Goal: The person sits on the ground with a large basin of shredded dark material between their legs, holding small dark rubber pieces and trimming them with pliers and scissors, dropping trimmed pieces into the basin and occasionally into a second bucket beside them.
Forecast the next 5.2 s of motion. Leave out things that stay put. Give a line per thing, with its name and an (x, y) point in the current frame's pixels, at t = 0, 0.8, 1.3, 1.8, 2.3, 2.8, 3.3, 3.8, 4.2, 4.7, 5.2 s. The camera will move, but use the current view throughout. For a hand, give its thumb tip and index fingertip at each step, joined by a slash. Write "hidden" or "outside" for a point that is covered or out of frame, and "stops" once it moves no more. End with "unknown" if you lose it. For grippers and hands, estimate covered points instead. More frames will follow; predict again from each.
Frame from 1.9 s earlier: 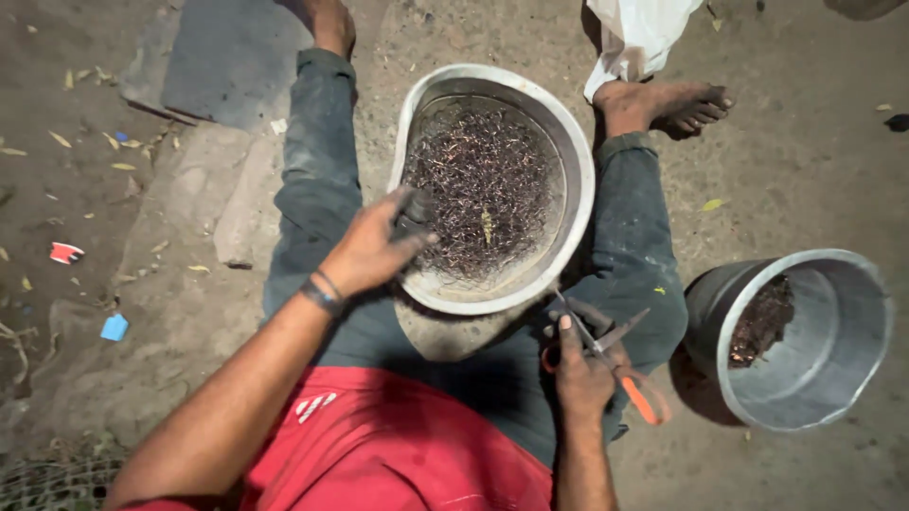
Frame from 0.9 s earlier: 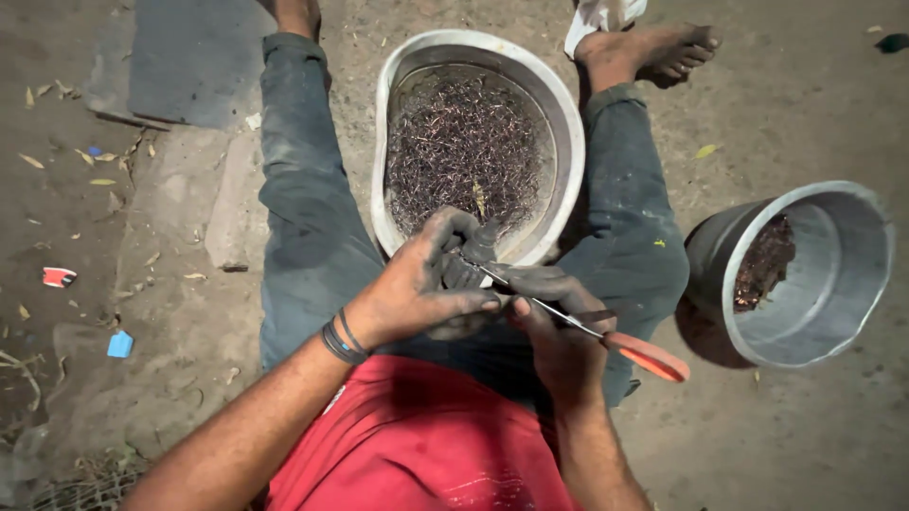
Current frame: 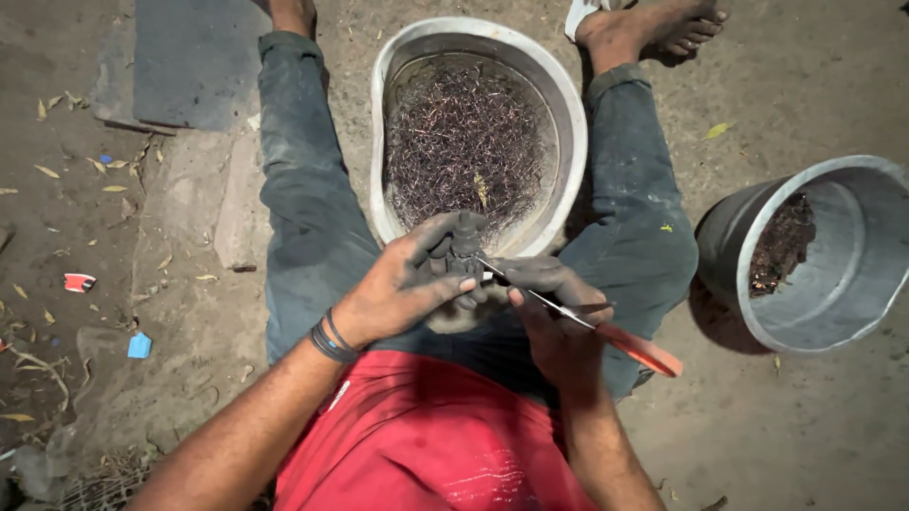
small dark motor armature: (459, 258) (454, 253) (455, 260) (445, 249) (454, 281) (433, 252) (423, 251) (456, 261) (452, 264) (417, 223) (456, 301)
orange-handled scissors: (579, 319) (583, 319) (531, 322) (523, 338) (579, 323) (591, 340) (593, 324) (512, 296) (531, 316) (519, 333) (587, 320)
left hand: (466, 285)/(476, 217) (454, 273)/(466, 216) (448, 253)/(469, 222) (426, 238)/(452, 214) (469, 292)/(480, 247) (446, 247)/(446, 232) (431, 242)/(449, 216) (469, 269)/(477, 226) (470, 299)/(464, 246) (406, 208)/(430, 189) (458, 327)/(479, 283)
right hand: (512, 287)/(511, 277) (543, 262)/(539, 247) (482, 273)/(491, 264) (489, 287)/(495, 285) (532, 271)/(534, 267) (535, 284)/(542, 290) (551, 272)/(563, 273) (479, 283)/(483, 254) (498, 278)/(499, 274) (490, 294)/(493, 295) (533, 280)/(534, 276)

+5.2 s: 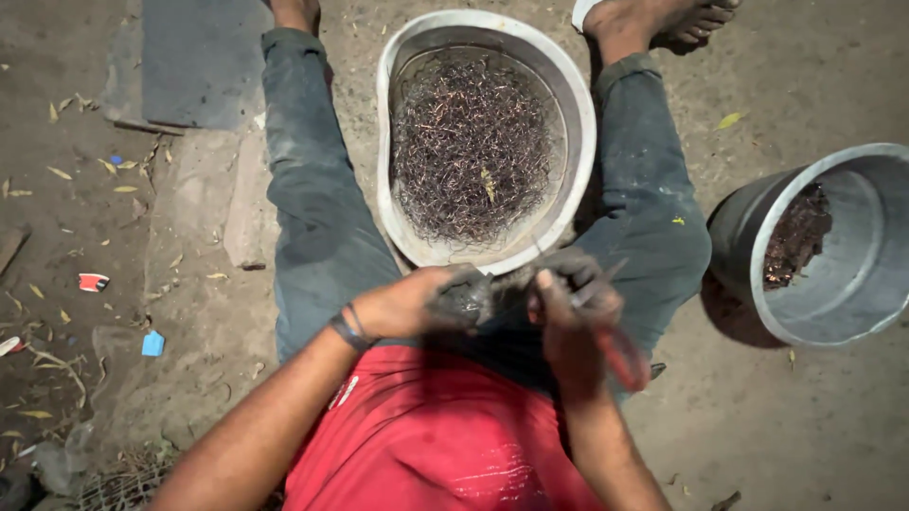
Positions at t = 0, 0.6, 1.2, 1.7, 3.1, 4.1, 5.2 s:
small dark motor armature: (466, 297) (407, 237) (447, 249) (457, 261) (446, 250) (394, 233) (439, 263)
orange-handled scissors: (599, 315) (608, 298) (526, 294) (571, 307) (568, 332) (565, 231) (547, 291)
left hand: (469, 323)/(489, 278) (407, 232)/(425, 200) (465, 261)/(461, 218) (483, 305)/(471, 254) (442, 240)/(464, 242) (373, 207)/(409, 205) (455, 288)/(449, 226)
right hand: (544, 275)/(545, 271) (571, 273)/(568, 270) (484, 281)/(478, 271) (521, 275)/(516, 276) (516, 297)/(512, 300) (554, 214)/(548, 192) (496, 284)/(494, 277)

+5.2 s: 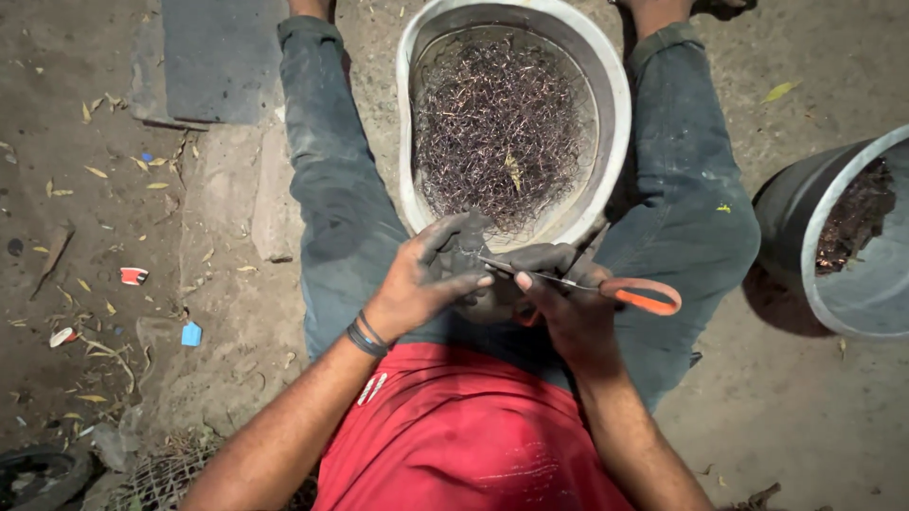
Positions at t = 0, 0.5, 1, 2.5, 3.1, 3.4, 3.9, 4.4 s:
small dark motor armature: (464, 255) (461, 253) (463, 253) (450, 255) (454, 249) (463, 238) (474, 202) (457, 222)
orange-handled scissors: (579, 284) (583, 298) (574, 283) (583, 302) (556, 304) (551, 270) hidden hidden
left hand: (481, 282)/(474, 217) (477, 281)/(473, 223) (490, 286)/(472, 224) (468, 276)/(458, 227) (483, 275)/(465, 216) (490, 258)/(463, 201) (470, 207)/(473, 169) (470, 230)/(456, 186)
right hand: (524, 277)/(522, 269) (518, 277)/(516, 267) (527, 272)/(525, 267) (521, 279)/(516, 267) (505, 277)/(505, 262) (526, 254)/(518, 241) unknown

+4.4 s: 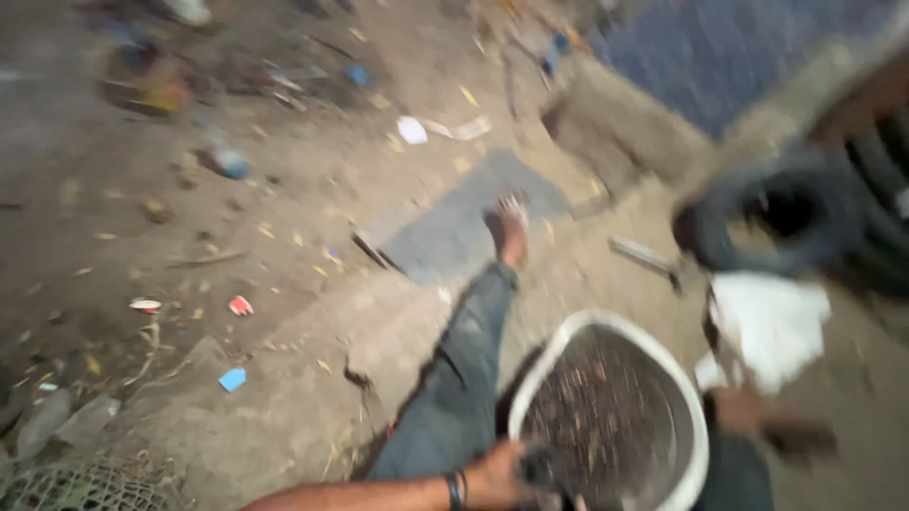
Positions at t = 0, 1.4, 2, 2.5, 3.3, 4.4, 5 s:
small dark motor armature: (544, 468) (530, 493) (562, 493) (540, 495) (513, 506) (592, 478) (589, 439)
pink-handled pliers: hidden outside outside outside outside hidden (627, 500)
left hand: (553, 482)/(557, 441) (538, 474)/(546, 476) (569, 478)/(567, 472) (553, 502)/(555, 479) outside/(532, 495) (606, 442)/(620, 437) (584, 403)/(609, 419)
right hand: (590, 476)/(598, 465) outside outside outside outside outside outside/(625, 492)

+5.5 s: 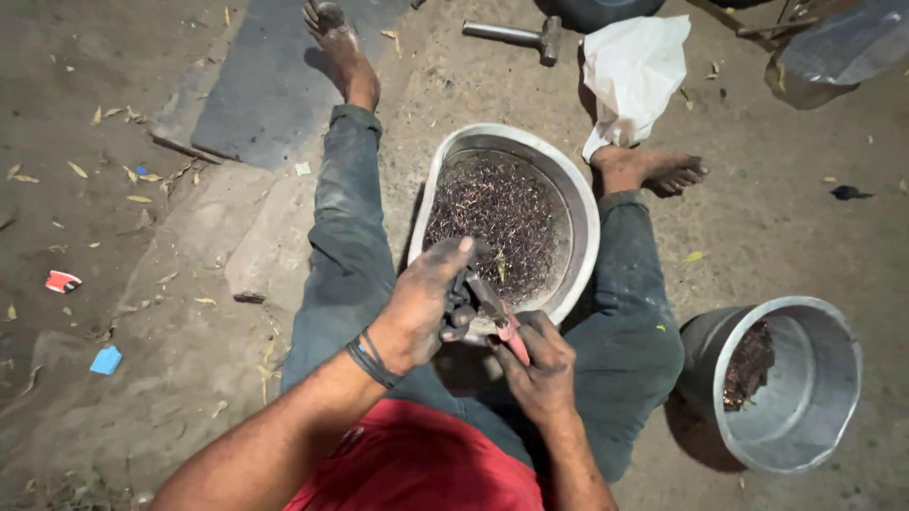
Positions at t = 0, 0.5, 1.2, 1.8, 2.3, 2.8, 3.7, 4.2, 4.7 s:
small dark motor armature: (460, 295) (464, 305) (458, 277) (478, 292) (481, 300) (482, 316) (476, 297) (460, 312) (497, 258)
pink-handled pliers: (498, 315) (514, 330) (523, 317) (524, 329) (504, 350) (518, 343) (507, 334) (502, 336) (551, 338)
left hand: (465, 243)/(487, 255) (474, 256)/(488, 267) (478, 270)/(466, 261) (493, 317)/(500, 280) (488, 328)/(508, 281) (485, 342)/(497, 300) (481, 310)/(487, 269) (478, 280)/(485, 275) (497, 214)/(515, 220)
right hand: (495, 343)/(504, 322) (511, 358)/(520, 329) (525, 345)/(536, 319) (516, 344)/(529, 319) (497, 396)/(480, 367) (497, 368)/(508, 352) (495, 361)/(506, 341) (488, 356)/(501, 329) (530, 343)/(544, 325)

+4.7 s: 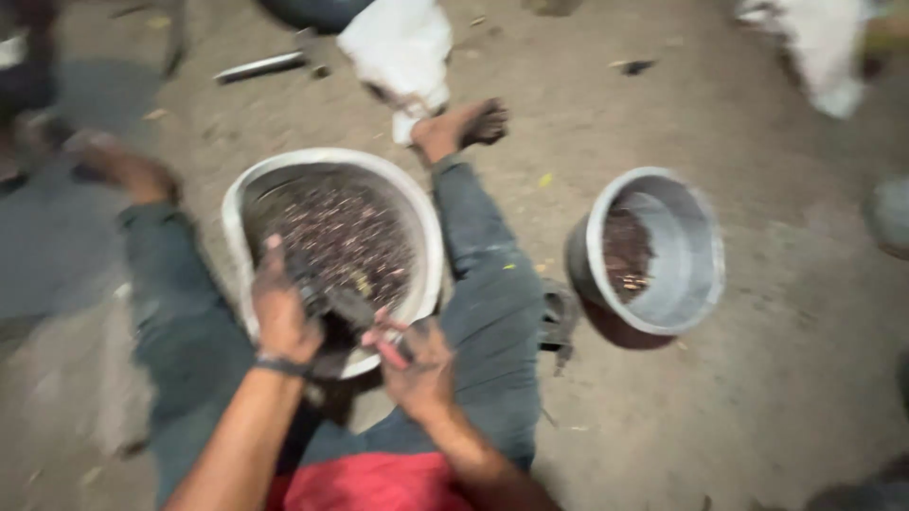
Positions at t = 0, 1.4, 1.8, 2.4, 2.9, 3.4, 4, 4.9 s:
small dark motor armature: (303, 284) (354, 340) (326, 333) (304, 321) (307, 327) (286, 312) (308, 293) (310, 320)
pink-handled pliers: (375, 332) (403, 328) (405, 308) (361, 335) (358, 339) (345, 347) (375, 322) (356, 334)
left hand: (275, 244)/(301, 240) (367, 348)/(373, 326) (349, 343)/(337, 312) (325, 328)/(301, 301) (306, 305)/(311, 297) (253, 256)/(274, 267) (291, 268)/(325, 266) (323, 320)/(309, 289)
right hand: (378, 342)/(378, 321) (386, 346)/(406, 348) (391, 339)/(393, 335) (364, 364)/(368, 347) (358, 367)/(364, 346) (354, 383)/(351, 348) (370, 353)/(376, 334) (357, 365)/(365, 342)

